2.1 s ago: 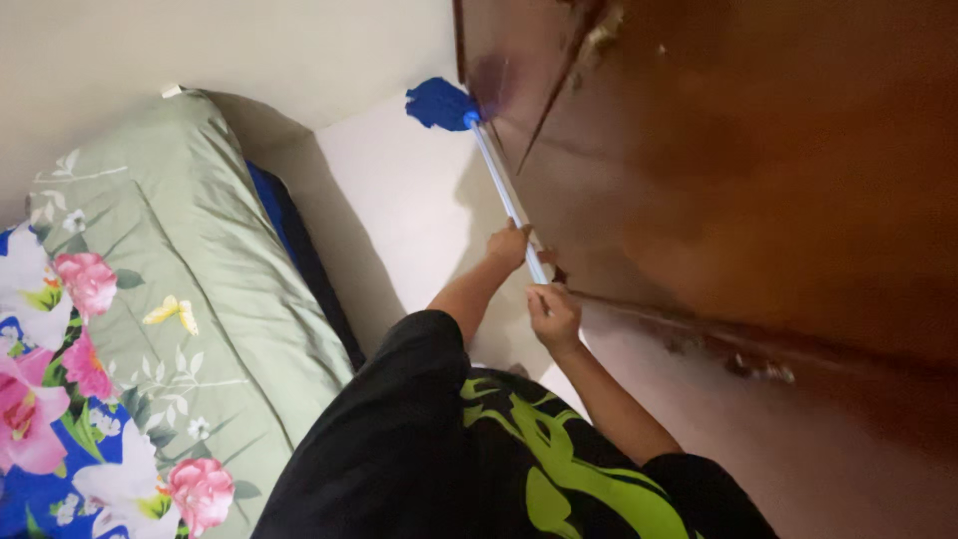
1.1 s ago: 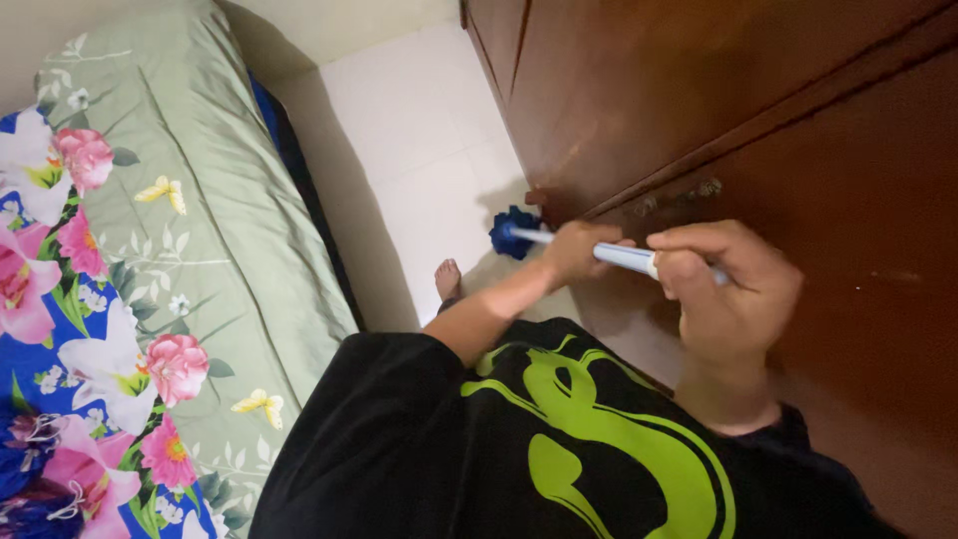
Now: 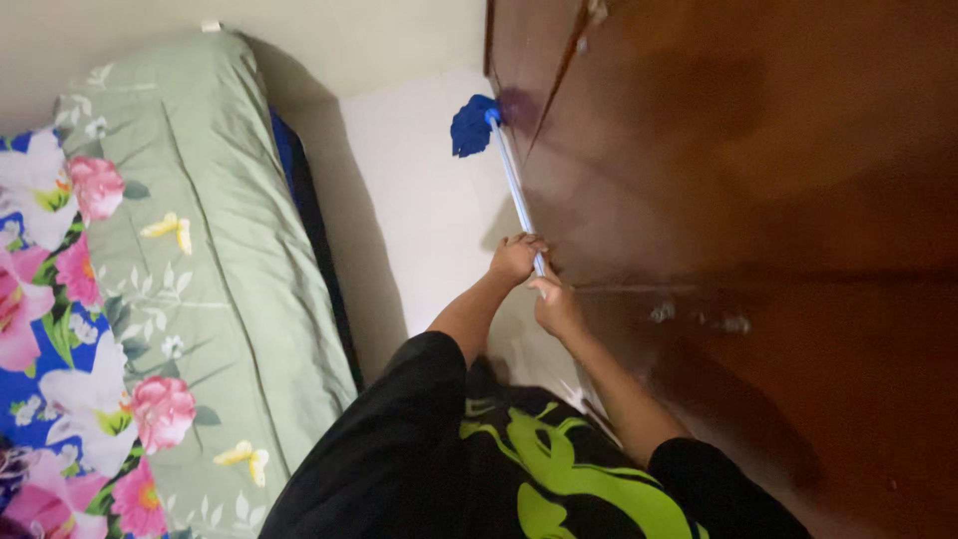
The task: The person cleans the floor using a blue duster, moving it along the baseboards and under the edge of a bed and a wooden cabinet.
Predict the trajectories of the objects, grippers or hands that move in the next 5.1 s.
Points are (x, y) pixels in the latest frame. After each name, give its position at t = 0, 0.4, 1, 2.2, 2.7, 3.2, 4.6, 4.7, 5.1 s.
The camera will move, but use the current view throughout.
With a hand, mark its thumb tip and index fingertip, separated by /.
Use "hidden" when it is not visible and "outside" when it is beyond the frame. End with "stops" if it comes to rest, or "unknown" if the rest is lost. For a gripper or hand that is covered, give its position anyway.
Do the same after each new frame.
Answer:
blue mop with pale handle: (506, 162) (493, 110) (497, 128) (493, 161) (518, 188) (462, 244) (509, 230) (494, 245) (402, 301)
left hand: (542, 260)/(544, 248) (524, 200)/(524, 172) (531, 206)/(516, 180) (536, 188)/(528, 190) (553, 246)/(549, 233) (516, 269)/(505, 276) (565, 259)/(555, 267) (551, 261)/(540, 270) (460, 302)/(454, 309)
right hand: (544, 295)/(531, 287) (508, 216)/(507, 198) (506, 222)/(515, 225) (532, 266)/(557, 281) (542, 267)/(561, 282) (519, 301)/(533, 313) (550, 286)/(564, 296) (542, 288)/(555, 298) (489, 357)/(502, 358)

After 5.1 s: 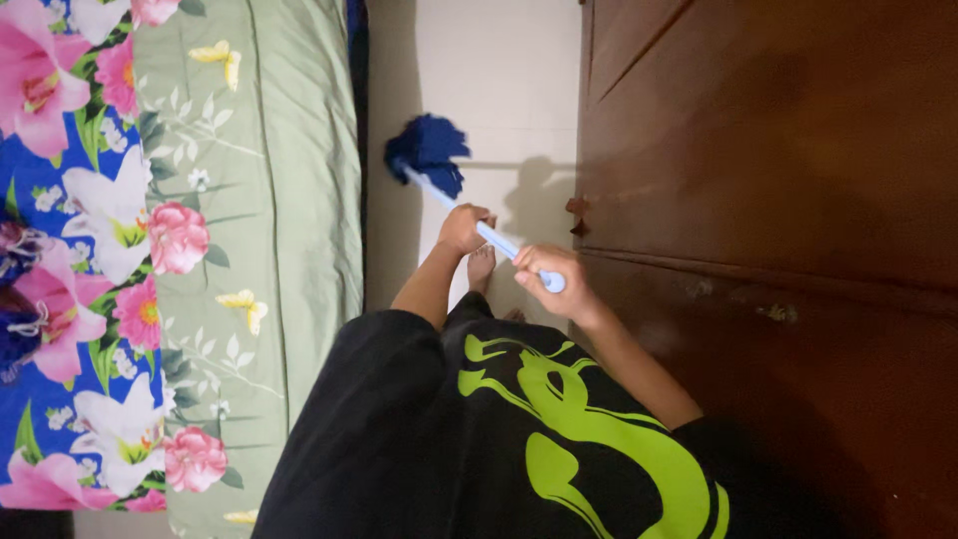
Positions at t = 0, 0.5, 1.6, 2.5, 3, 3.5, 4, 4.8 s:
blue mop with pale handle: (443, 198) (462, 152) (531, 248) (390, 342) (375, 475) (377, 479) (419, 354) (408, 506)
left hand: (494, 222)/(485, 227) (505, 166)/(501, 164) (596, 262)/(589, 262) (462, 325)/(452, 330) (441, 417)/(438, 417) (443, 401)/(443, 407) (488, 361)/(471, 334) (481, 444)/(469, 446)
right hand: (521, 272)/(533, 276) (514, 244)/(538, 241) (627, 296)/(628, 308) (466, 388)/(475, 401) (423, 464)/(433, 475) (442, 508)/(460, 508) (444, 491)/(456, 500) (465, 471)/(476, 492)

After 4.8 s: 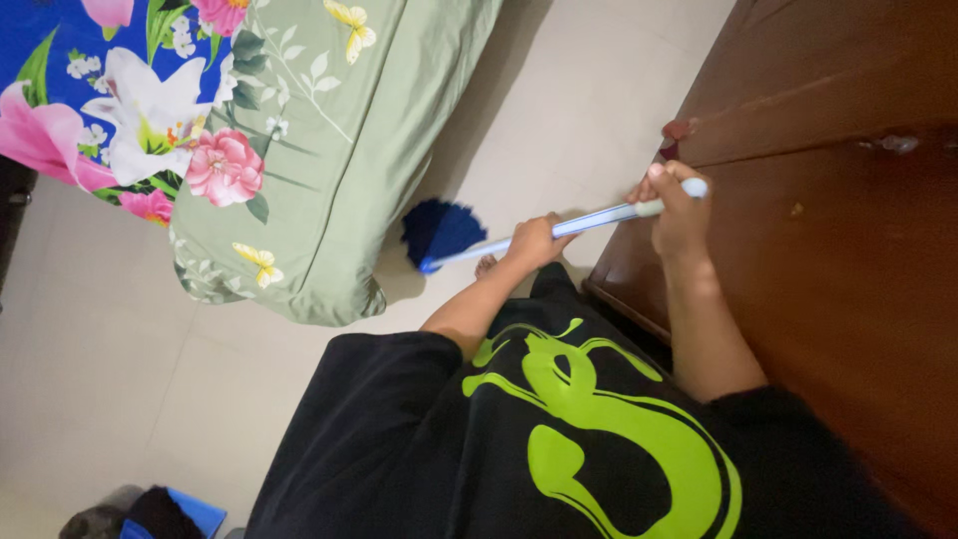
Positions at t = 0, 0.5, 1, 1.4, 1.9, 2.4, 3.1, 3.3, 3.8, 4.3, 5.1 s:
blue mop with pale handle: (500, 246) (545, 175) (639, 157) (600, 242) (532, 336) (575, 225) (594, 323) (552, 357) (575, 292) (637, 195) (560, 307)
left hand: (580, 233)/(558, 238) (608, 184)/(608, 183) (649, 214)/(638, 199) (662, 273)/(628, 275) (598, 309)/(591, 309) (601, 244)/(597, 230) (654, 338)/(625, 337) (613, 355)/(607, 350) (633, 286)/(616, 290) (645, 238)/(641, 236) (640, 308)/(631, 302)
right hand: (652, 165)/(653, 194) (659, 230)/(674, 244) (658, 257)/(659, 276) (738, 311)/(729, 332) (741, 327)/(741, 349) (603, 348)/(620, 362) (708, 406)/(703, 427) (703, 392)/(707, 418) (686, 379)/(706, 396) (652, 319)/(660, 339) (796, 292)/(804, 317)

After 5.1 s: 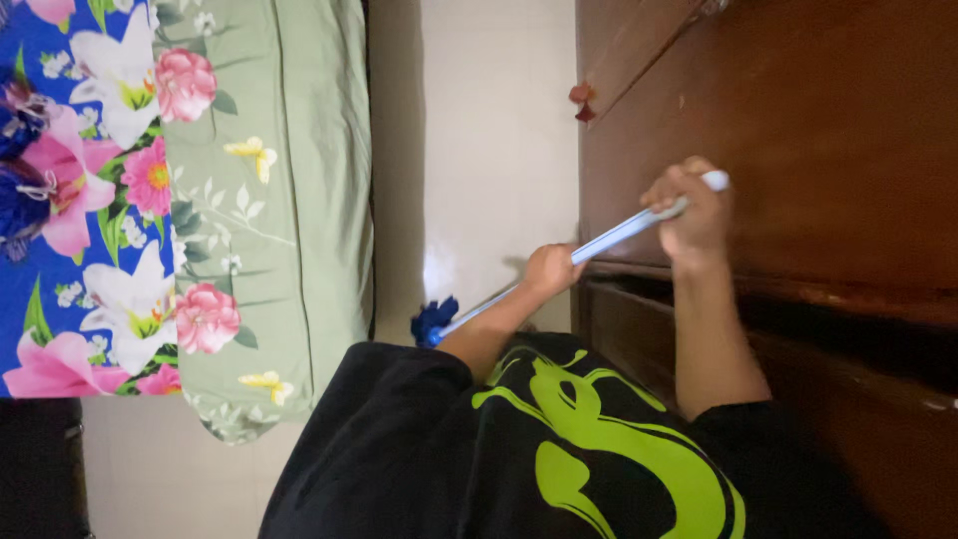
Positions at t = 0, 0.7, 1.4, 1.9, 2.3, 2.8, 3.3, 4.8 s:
blue mop with pale handle: (506, 290) (561, 95) (558, 223) (542, 242) (568, 113) (603, 143) (601, 235) (564, 288)
left hand: (589, 257)/(581, 256) (582, 165)/(584, 138) (614, 251)/(612, 246) (618, 242)/(616, 236) (571, 171)/(568, 155) (594, 222)/(598, 198) (594, 301)/(595, 283) (545, 321)/(547, 317)
right hand: (669, 170)/(686, 187) (561, 193)/(570, 200) (688, 217)/(696, 241) (795, 163)/(799, 203) (552, 217)/(567, 226) (581, 257)/(590, 270) (597, 369)/(604, 387) (499, 411)/(519, 425)

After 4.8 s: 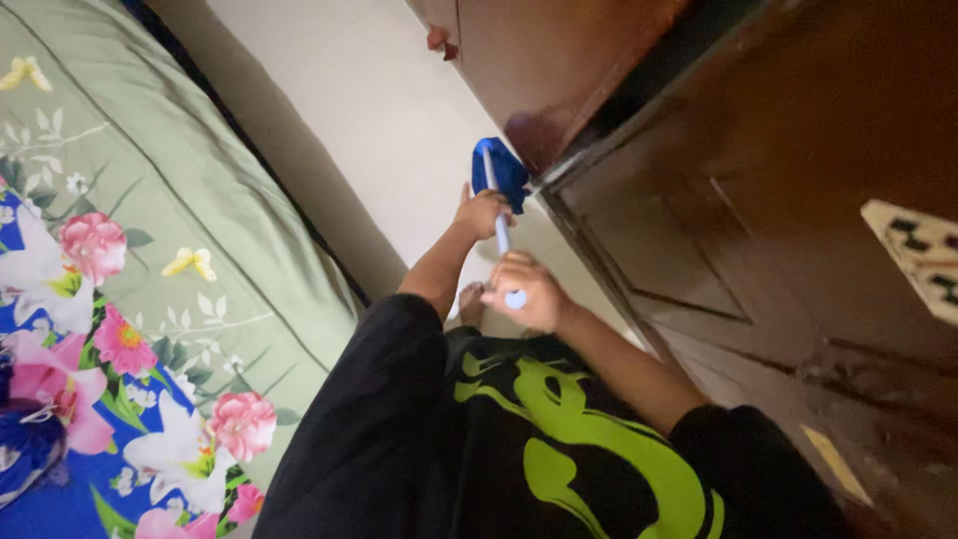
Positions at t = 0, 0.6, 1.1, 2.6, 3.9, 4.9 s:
blue mop with pale handle: (491, 177) (409, 108) (403, 113) (640, 462) (432, 249) (419, 201)
left hand: (510, 228)/(511, 224) (440, 168)/(438, 159) (461, 170)/(453, 160) (650, 442)/(653, 422) (502, 283)/(485, 282) (444, 234)/(444, 232)
right hand: (486, 298)/(508, 297) (420, 234)/(439, 223) (471, 183)/(479, 195) (649, 512)/(652, 524) (490, 330)/(488, 329) (384, 315)/(398, 309)

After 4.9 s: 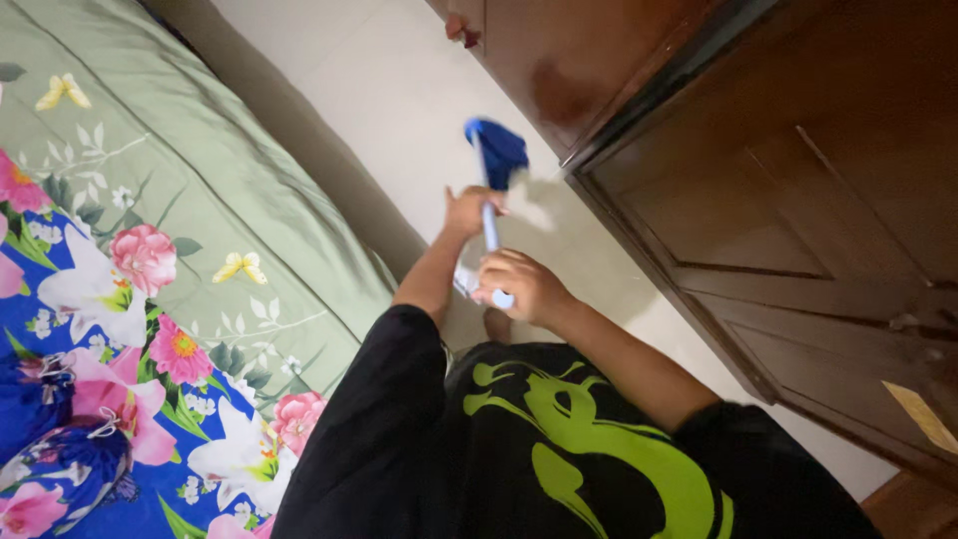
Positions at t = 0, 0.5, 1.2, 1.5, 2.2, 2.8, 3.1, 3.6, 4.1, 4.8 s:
blue mop with pale handle: (485, 180) (400, 180) (522, 303) (609, 384) (533, 394) (496, 368) (576, 427) outside (450, 393) (536, 467)
left hand: (500, 215)/(499, 213) (443, 228)/(431, 217) (575, 318)/(559, 321) (648, 391)/(637, 387) (556, 379)/(547, 376) (555, 377)/(544, 369) (629, 422)/(635, 418) (637, 478)/(635, 461) (474, 379)/(480, 364) (595, 438)/(580, 438)
right hand: (478, 294)/(490, 287) (450, 298)/(449, 292) (589, 417)/(608, 422) (676, 505)/(684, 505) outside (610, 475)/(617, 475) (695, 537)/outside outside (505, 527)/(509, 522) outside

